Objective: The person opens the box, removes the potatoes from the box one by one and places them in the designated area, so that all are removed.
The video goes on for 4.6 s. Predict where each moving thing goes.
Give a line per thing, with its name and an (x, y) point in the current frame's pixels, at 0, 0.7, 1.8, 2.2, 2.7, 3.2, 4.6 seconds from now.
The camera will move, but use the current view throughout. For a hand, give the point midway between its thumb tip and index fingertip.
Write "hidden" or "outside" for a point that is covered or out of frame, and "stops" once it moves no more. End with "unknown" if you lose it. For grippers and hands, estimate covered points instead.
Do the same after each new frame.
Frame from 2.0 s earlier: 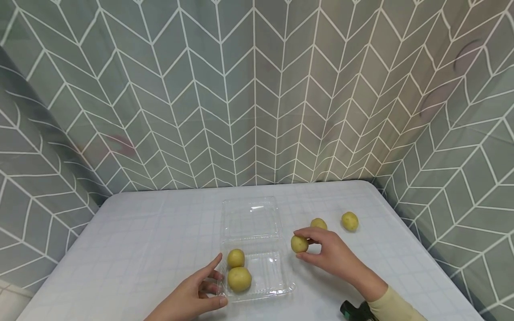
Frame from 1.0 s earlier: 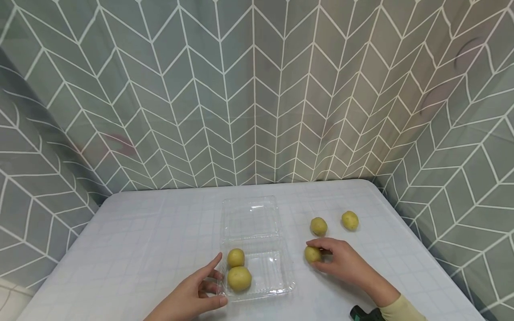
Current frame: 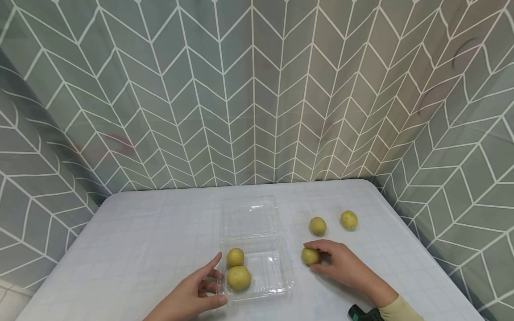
right hand: (307, 260) (308, 254) (291, 241) (278, 244) (262, 250) (250, 253) (233, 278)

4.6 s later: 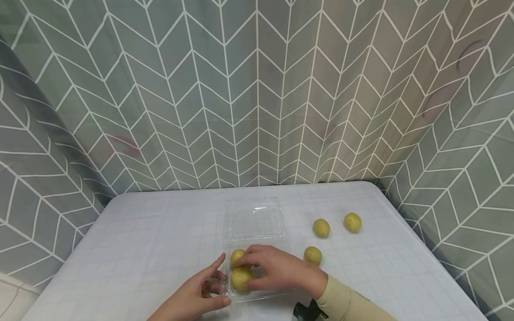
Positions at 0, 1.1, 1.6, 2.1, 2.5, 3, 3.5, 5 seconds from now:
large oval yellow potato: (242, 279) (243, 282) (244, 284) (245, 277) (250, 269) (258, 261) (266, 258) (297, 247)
right hand: (236, 279) (240, 290) (241, 293) (241, 285) (245, 276) (253, 267) (261, 263) (293, 252)

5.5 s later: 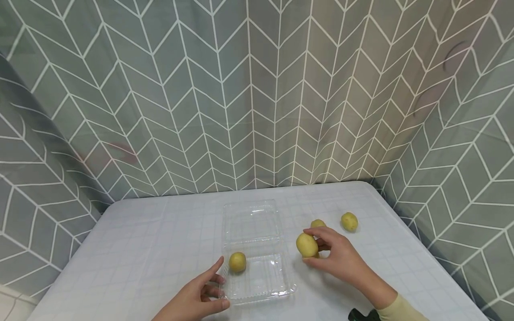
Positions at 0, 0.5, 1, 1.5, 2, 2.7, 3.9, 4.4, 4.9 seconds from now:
large oval yellow potato: (308, 246) (321, 245) (331, 245) (337, 244) (338, 247) stops
right hand: (304, 249) (318, 247) (329, 247) (334, 246) stops

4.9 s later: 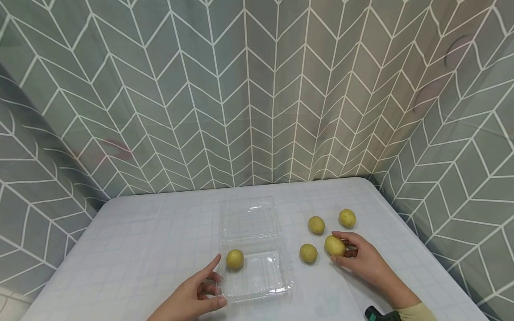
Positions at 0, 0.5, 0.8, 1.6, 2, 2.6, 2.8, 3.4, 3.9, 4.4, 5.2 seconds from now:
right hand: (333, 248) (333, 246) (336, 240) (329, 228) (314, 224) (294, 227) (287, 230) (270, 236) (259, 241) (249, 246) (239, 253)

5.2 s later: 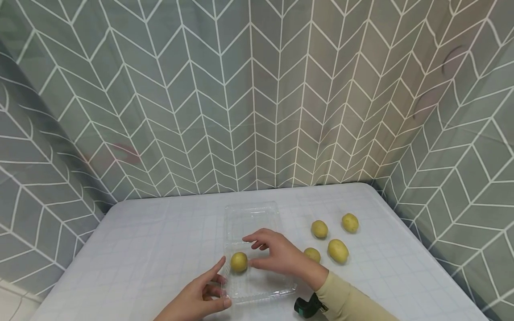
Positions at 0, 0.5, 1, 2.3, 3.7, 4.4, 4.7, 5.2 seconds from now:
small round yellow potato: (239, 262) (239, 262) (239, 265) (247, 257) (305, 233) (332, 233) (346, 232) (361, 238)
right hand: (244, 254) (238, 262) (236, 271) (241, 262) (301, 237) (330, 235) (344, 234) (358, 238)

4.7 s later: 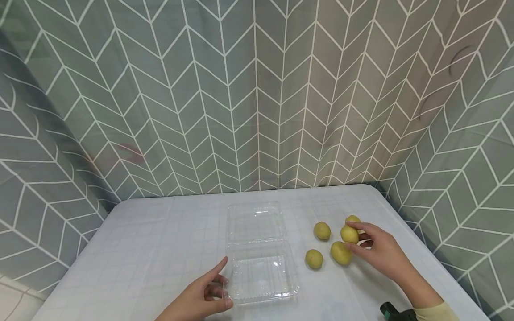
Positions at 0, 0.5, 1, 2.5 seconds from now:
small round yellow potato: (349, 235) (365, 240) (369, 243) hidden
right hand: (348, 236) (361, 241) (366, 243) unknown

